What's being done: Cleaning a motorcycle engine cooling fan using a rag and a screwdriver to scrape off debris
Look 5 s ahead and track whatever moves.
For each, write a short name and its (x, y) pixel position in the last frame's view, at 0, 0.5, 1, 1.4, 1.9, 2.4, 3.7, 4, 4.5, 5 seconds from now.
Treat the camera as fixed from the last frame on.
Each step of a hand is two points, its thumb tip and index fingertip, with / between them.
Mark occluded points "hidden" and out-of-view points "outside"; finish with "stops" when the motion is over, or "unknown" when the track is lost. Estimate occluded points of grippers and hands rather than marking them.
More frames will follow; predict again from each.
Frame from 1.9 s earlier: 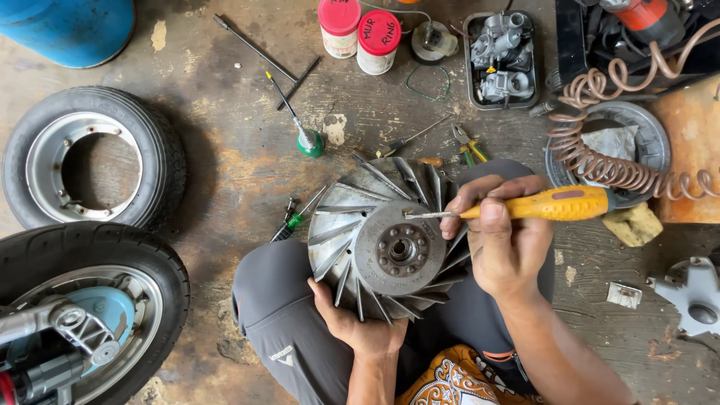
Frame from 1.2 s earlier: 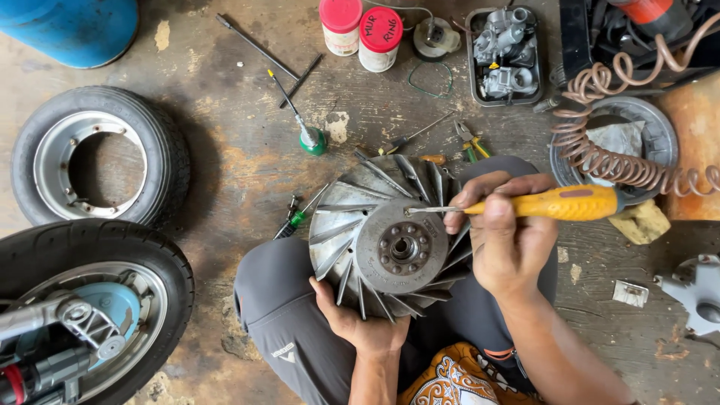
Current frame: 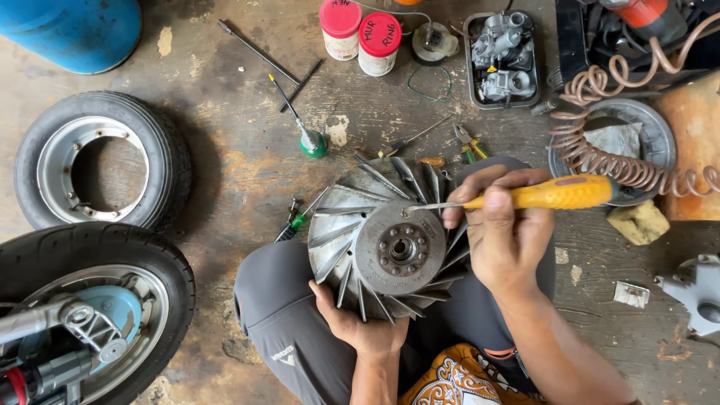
right hand: (494, 196)/(504, 184) (487, 198)/(498, 186) (481, 202)/(496, 189) (495, 199)/(506, 186) (499, 196)/(512, 186) (490, 196)/(505, 184) (480, 202)/(494, 188) (487, 204)/(499, 189) (472, 205)/(490, 193) (478, 205)/(494, 193)

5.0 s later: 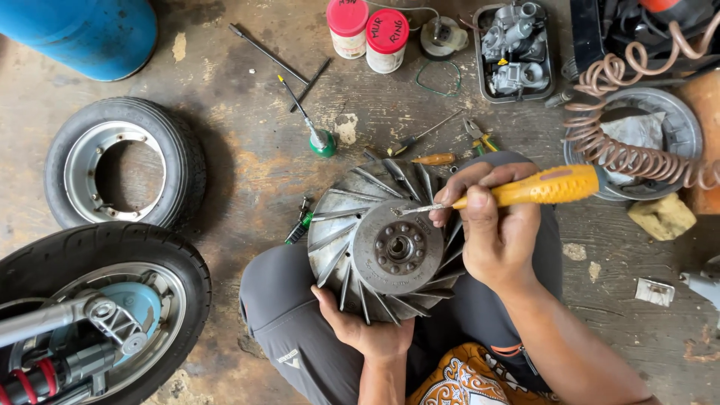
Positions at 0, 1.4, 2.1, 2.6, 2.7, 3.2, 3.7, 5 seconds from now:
yellow-handled screwdriver: (518, 192) (516, 194) (516, 194) (519, 190) (511, 188) (513, 190) (514, 193) (525, 258)
right hand: (473, 197)/(490, 184) (471, 197)/(491, 185) (467, 197)/(490, 185) (471, 192)/(490, 181) (463, 194)/(484, 182) (464, 195)/(486, 183) (465, 197)/(487, 185) (448, 240)/(469, 233)

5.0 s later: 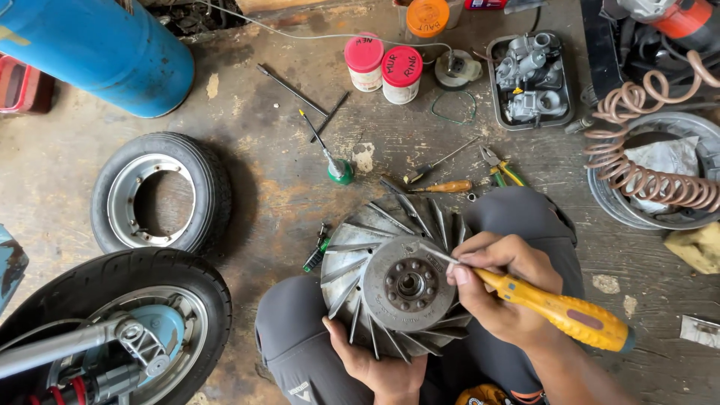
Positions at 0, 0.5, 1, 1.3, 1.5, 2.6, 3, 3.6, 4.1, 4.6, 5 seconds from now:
yellow-handled screwdriver: (533, 298) (517, 304) (512, 300) (515, 305) (511, 302) (516, 297) (512, 299) (520, 296) (514, 293) (517, 292) (513, 284)
right hand: (455, 276)/(476, 270) (440, 276)/(472, 276) (439, 273)/(468, 277) (439, 275)/(469, 279) (437, 275)/(466, 279) (442, 270)/(475, 278) (438, 268)/(468, 274) (445, 270)/(475, 273) (440, 269)/(468, 273) stops

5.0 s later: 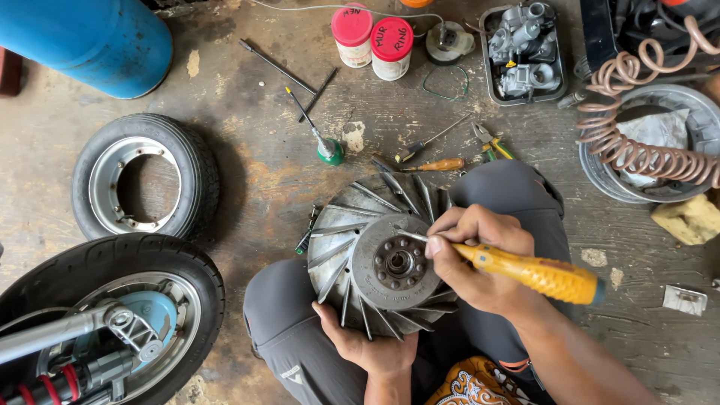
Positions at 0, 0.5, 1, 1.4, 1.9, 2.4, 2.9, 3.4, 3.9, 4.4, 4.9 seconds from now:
yellow-handled screwdriver: (509, 266) (509, 270) (503, 282) (508, 279) (507, 273) (507, 274) (504, 273) (524, 280) (469, 310) (486, 305) (487, 295)
left hand: (318, 307)/(348, 256) (321, 307)/(348, 257) (320, 308)/(347, 259) (320, 308)/(349, 258) (320, 308)/(349, 260) (320, 309)/(349, 259) (320, 309)/(352, 257) (325, 313)/(345, 267) (323, 320)/(335, 278) (323, 312)/(348, 262) (324, 309)/(351, 257)
right hand: (431, 250)/(460, 252) (432, 251)/(464, 255) (429, 254)/(459, 257) (431, 257)/(463, 258) (430, 253)/(461, 256) (431, 254)/(461, 257) (428, 254)/(458, 256) (464, 242)/(479, 233) (424, 252)/(415, 244) (445, 248)/(436, 233) (446, 242)/(437, 220)

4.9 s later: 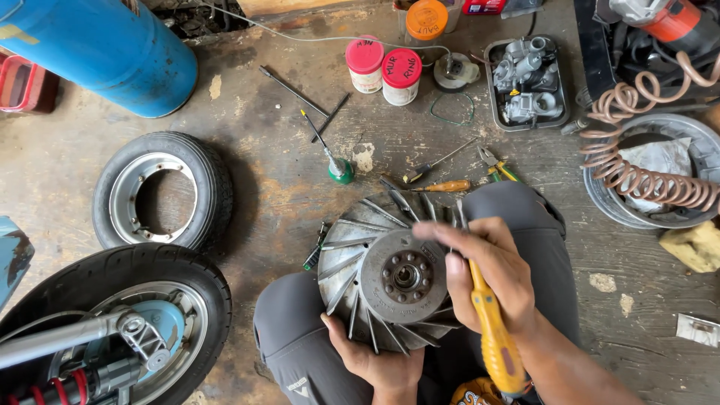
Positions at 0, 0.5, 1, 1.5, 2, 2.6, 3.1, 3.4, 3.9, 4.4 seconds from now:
yellow-handled screwdriver: (486, 306) (519, 279) (512, 284) stops
right hand: (447, 254)/(439, 233) (442, 267)/(447, 258) (440, 270)/(446, 262) stops

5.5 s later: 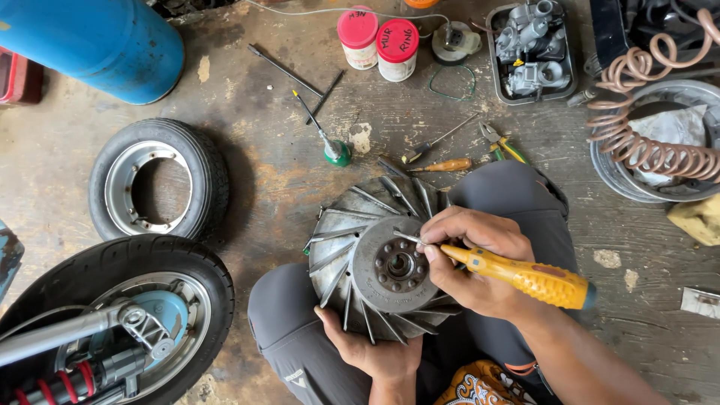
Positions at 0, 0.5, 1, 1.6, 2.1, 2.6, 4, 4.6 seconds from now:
yellow-handled screwdriver: (504, 269) (504, 274) (490, 303) (490, 296) (490, 290) (488, 292) (445, 305) (453, 301)
right hand: (428, 258)/(431, 246) (429, 258)/(434, 247) (420, 265)/(436, 261) (421, 264)/(437, 258) (422, 256)/(445, 254) (420, 253)/(441, 252) (409, 249)/(392, 244) (407, 254)/(396, 247)

